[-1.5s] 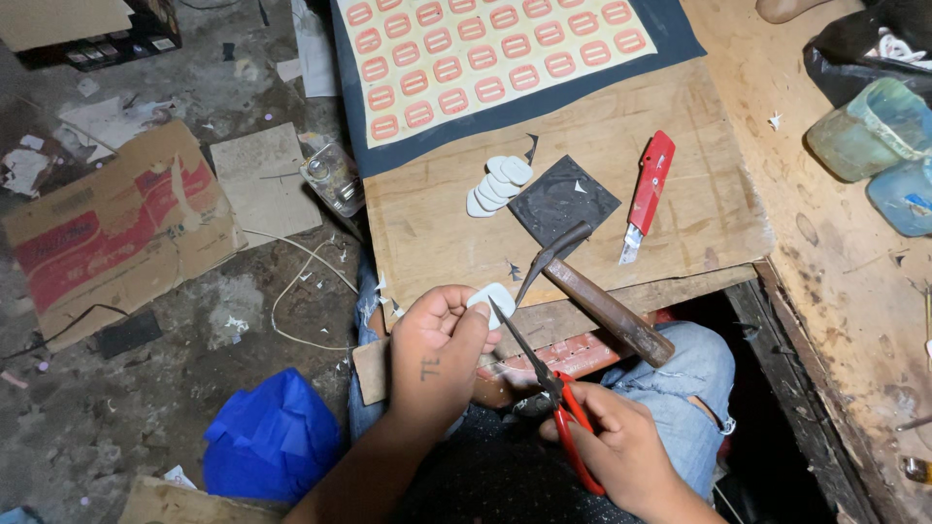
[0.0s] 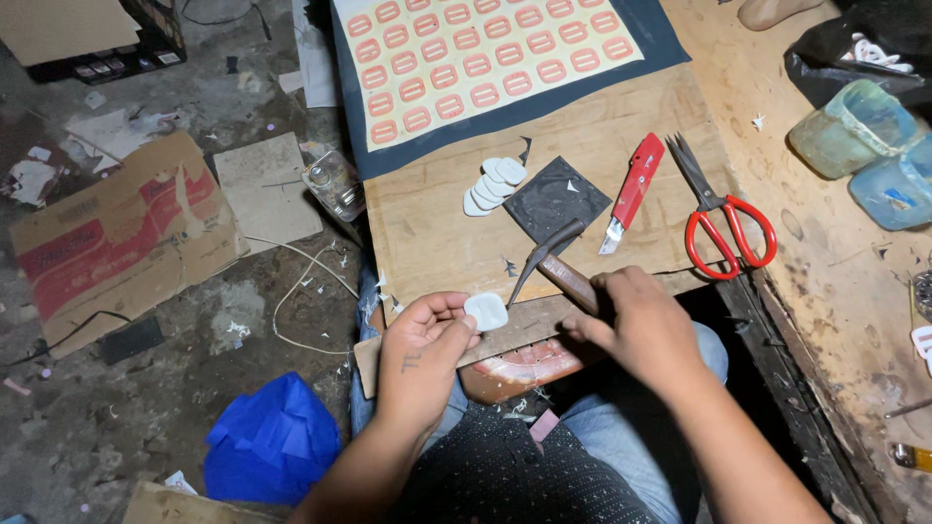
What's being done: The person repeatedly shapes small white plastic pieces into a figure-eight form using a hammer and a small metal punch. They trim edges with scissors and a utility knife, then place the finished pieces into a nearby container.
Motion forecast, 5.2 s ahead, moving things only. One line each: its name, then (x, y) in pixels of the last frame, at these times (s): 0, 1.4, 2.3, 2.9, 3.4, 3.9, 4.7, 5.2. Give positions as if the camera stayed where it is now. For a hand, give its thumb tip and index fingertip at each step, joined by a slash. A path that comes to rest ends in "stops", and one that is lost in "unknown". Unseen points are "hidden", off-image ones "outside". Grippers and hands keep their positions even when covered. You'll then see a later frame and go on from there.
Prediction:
hammer with wooden handle: (585, 294) (584, 421) (590, 431) (585, 415) (581, 435) (590, 444) (587, 378) (576, 358)
white plastic piece with two slots: (485, 311) (505, 362) (481, 353) (513, 392) (496, 359) (508, 397) (477, 348) (477, 341)
left hand: (470, 320)/(467, 300) (489, 369)/(496, 356) (463, 371)/(468, 343) (500, 390)/(510, 374) (486, 378)/(484, 368) (487, 397)/(492, 396) (462, 374)/(464, 363) (470, 369)/(474, 351)
right hand: (582, 326)/(602, 288) (531, 432)/(541, 409) (527, 430)/(553, 420) (535, 409)/(550, 395) (509, 439)/(513, 415) (519, 442)/(545, 441) (573, 392)/(576, 354) (552, 366)/(563, 339)

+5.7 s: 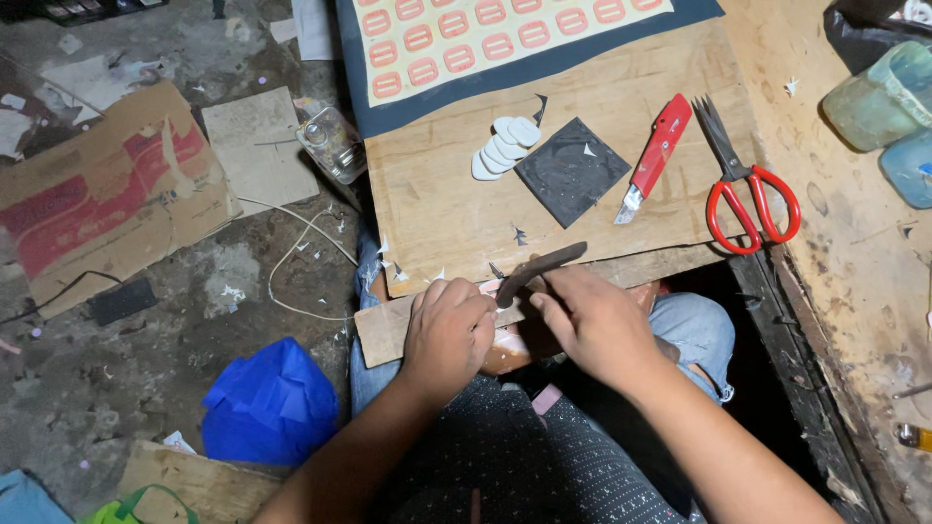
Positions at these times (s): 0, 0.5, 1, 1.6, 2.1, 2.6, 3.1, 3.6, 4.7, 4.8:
hammer with wooden handle: (575, 303) (582, 306) (592, 335) (576, 330) (566, 317) (601, 290) (612, 318) (602, 329) stops
white plastic piece with two slots: (492, 293) (499, 296) (503, 302) (508, 298) (508, 291) (513, 285) (509, 266) (513, 276) (525, 284) (527, 283)
left hand: (490, 315)/(493, 310) (491, 320)/(485, 277) (502, 324)/(494, 294) (505, 325)/(495, 308) (506, 321)/(500, 311) (517, 311)/(504, 292) (493, 277)/(499, 268) (499, 284)/(506, 272) (508, 296)/(518, 289) (510, 293)/(519, 286)
right hand: (536, 302)/(544, 283) (543, 316)/(541, 282) (557, 334)/(555, 296) (543, 334)/(531, 293) (533, 321)/(525, 276) (579, 295)/(575, 250) (578, 323)/(585, 284) (556, 342)/(547, 291) stops

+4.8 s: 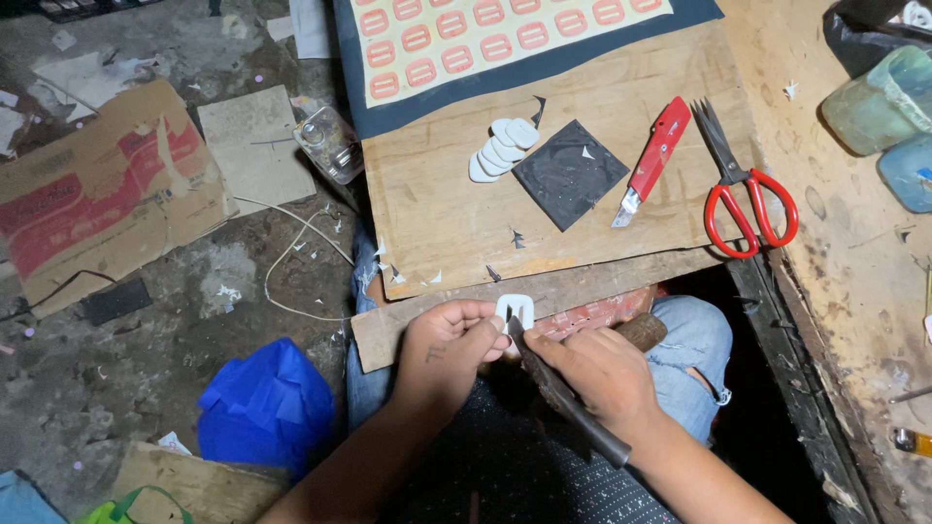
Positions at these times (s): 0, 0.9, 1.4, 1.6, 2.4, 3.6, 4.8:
white plastic piece with two slots: (514, 311) (519, 325) (527, 330) (522, 335) (519, 327) (528, 306) (546, 317)
left hand: (496, 323)/(506, 314) (503, 334)/(513, 332) (505, 334)/(518, 334) (506, 340)/(517, 342) (496, 327)/(505, 323) (506, 322)/(509, 319) (529, 332)/(528, 324)
right hand: (541, 376)/(534, 335) (553, 377)/(537, 332) (553, 380)/(542, 340) (545, 376)/(538, 348) (548, 367)/(551, 349) (535, 367)/(565, 365) (540, 358)/(571, 365)

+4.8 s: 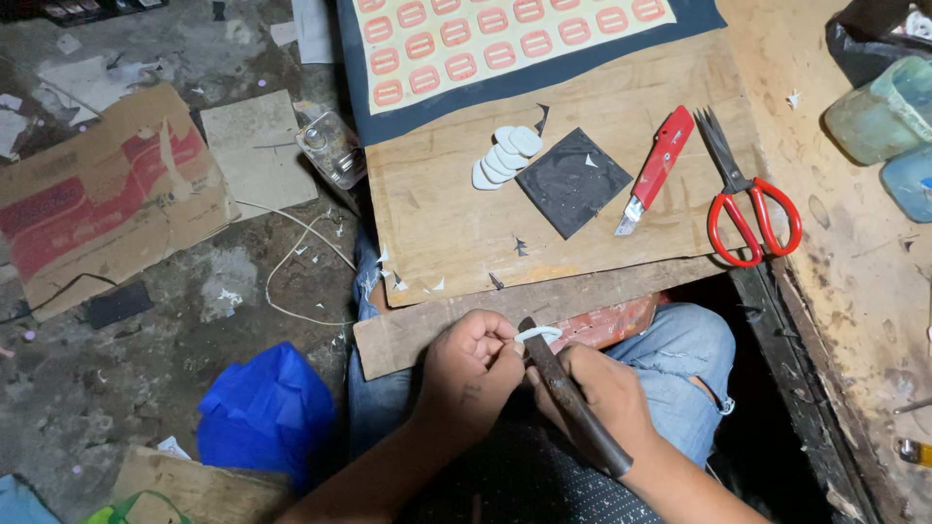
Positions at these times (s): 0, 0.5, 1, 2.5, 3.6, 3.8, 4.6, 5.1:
hammer with wooden handle: (580, 393) (580, 394) (580, 396) (609, 328) (575, 313) (570, 301) (574, 307) (566, 302)
white plastic piece with two slots: (536, 336) (515, 323) (514, 320) (504, 305) (503, 306) (504, 303) (510, 293) (504, 290)
left hand: (518, 351)/(517, 343) (496, 341)/(494, 321) (500, 339)/(503, 323) (482, 332)/(488, 315) (505, 324)/(499, 282) (505, 320)/(498, 276) (508, 316)/(499, 272) (510, 313)/(485, 252)
right hand: (529, 378)/(560, 385) (527, 381)/(559, 390) (524, 386)/(553, 390) (577, 351)/(585, 330) (534, 319)/(523, 285) (532, 308)/(526, 281) (538, 316)/(534, 279) (530, 310)/(523, 278)

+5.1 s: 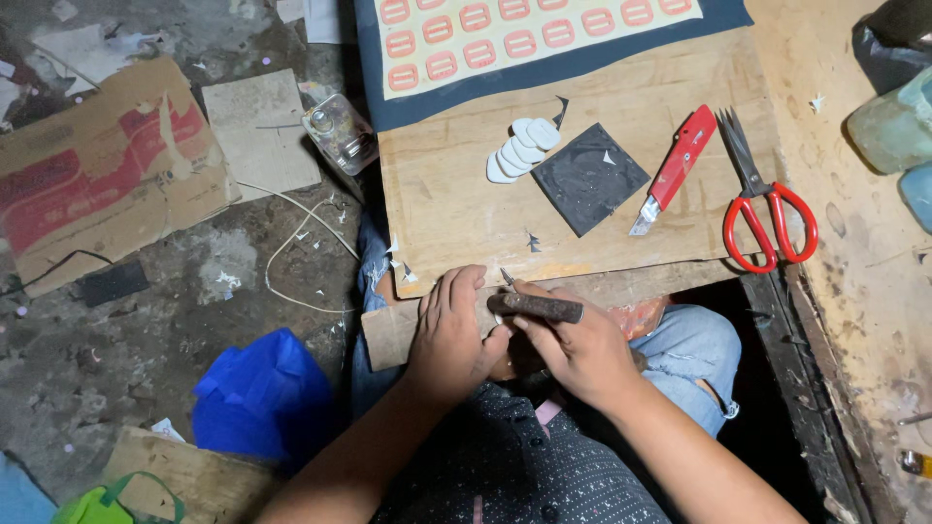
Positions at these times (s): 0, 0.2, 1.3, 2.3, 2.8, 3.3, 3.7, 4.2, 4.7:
hammer with wooden handle: (562, 322) (608, 302) (625, 337) (628, 311) (637, 303) (643, 282) (630, 269) (644, 271) (644, 271)
white plastic piece with two slots: (499, 306) (514, 305) (529, 298) (534, 289) (541, 283) (523, 267) (532, 291) (541, 337) (527, 343)
left hand: (504, 330)/(481, 267) (507, 329)/(496, 279) (509, 324)/(507, 280) (513, 321)/(506, 275) (514, 314)/(509, 277) (488, 282)/(490, 265) (498, 303)/(505, 278) (499, 327)/(509, 322) (495, 334)/(498, 329)
right hand: (524, 328)/(520, 294) (575, 315)/(575, 275) (588, 350)/(569, 300) (583, 329)/(570, 283) (599, 318)/(595, 267) (581, 294)/(581, 257) (570, 280)/(565, 240) (526, 350)/(521, 338) (509, 364)/(510, 369)

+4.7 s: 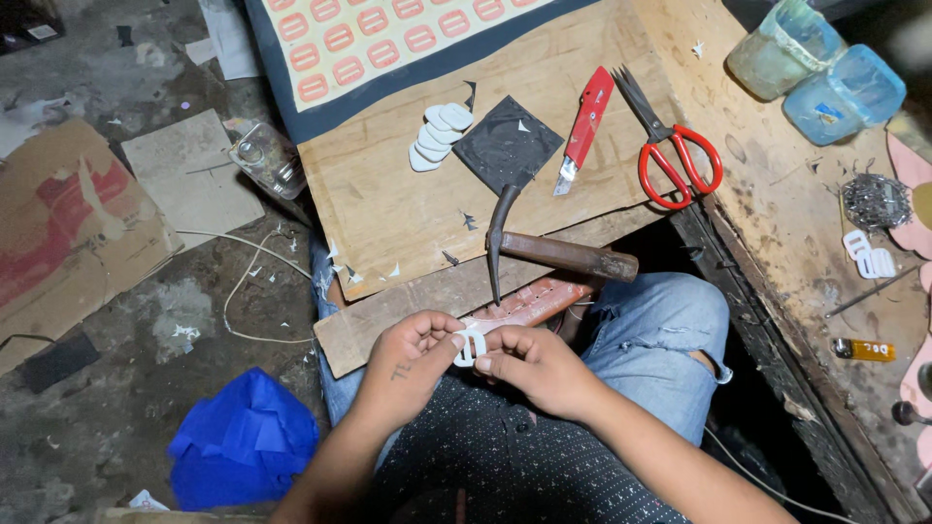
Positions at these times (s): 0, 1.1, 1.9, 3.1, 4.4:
hammer with wooden handle: (553, 253) (553, 253) (554, 271) (550, 233) (577, 226)
white plastic piece with two slots: (469, 345) (564, 216) (919, 239) stops
white rounded plastic piece: (424, 157) (424, 157) (424, 157) (428, 186) (486, 282)
left hand: (460, 340)/(463, 334) (411, 323)/(405, 310) (416, 280)/(410, 272) (420, 202)/(419, 193) (467, 300)/(475, 295)
right hand: (480, 365)/(483, 371) (578, 232)/(568, 227) (557, 288)/(562, 265) (537, 277)/(543, 240) (498, 326)/(530, 317)

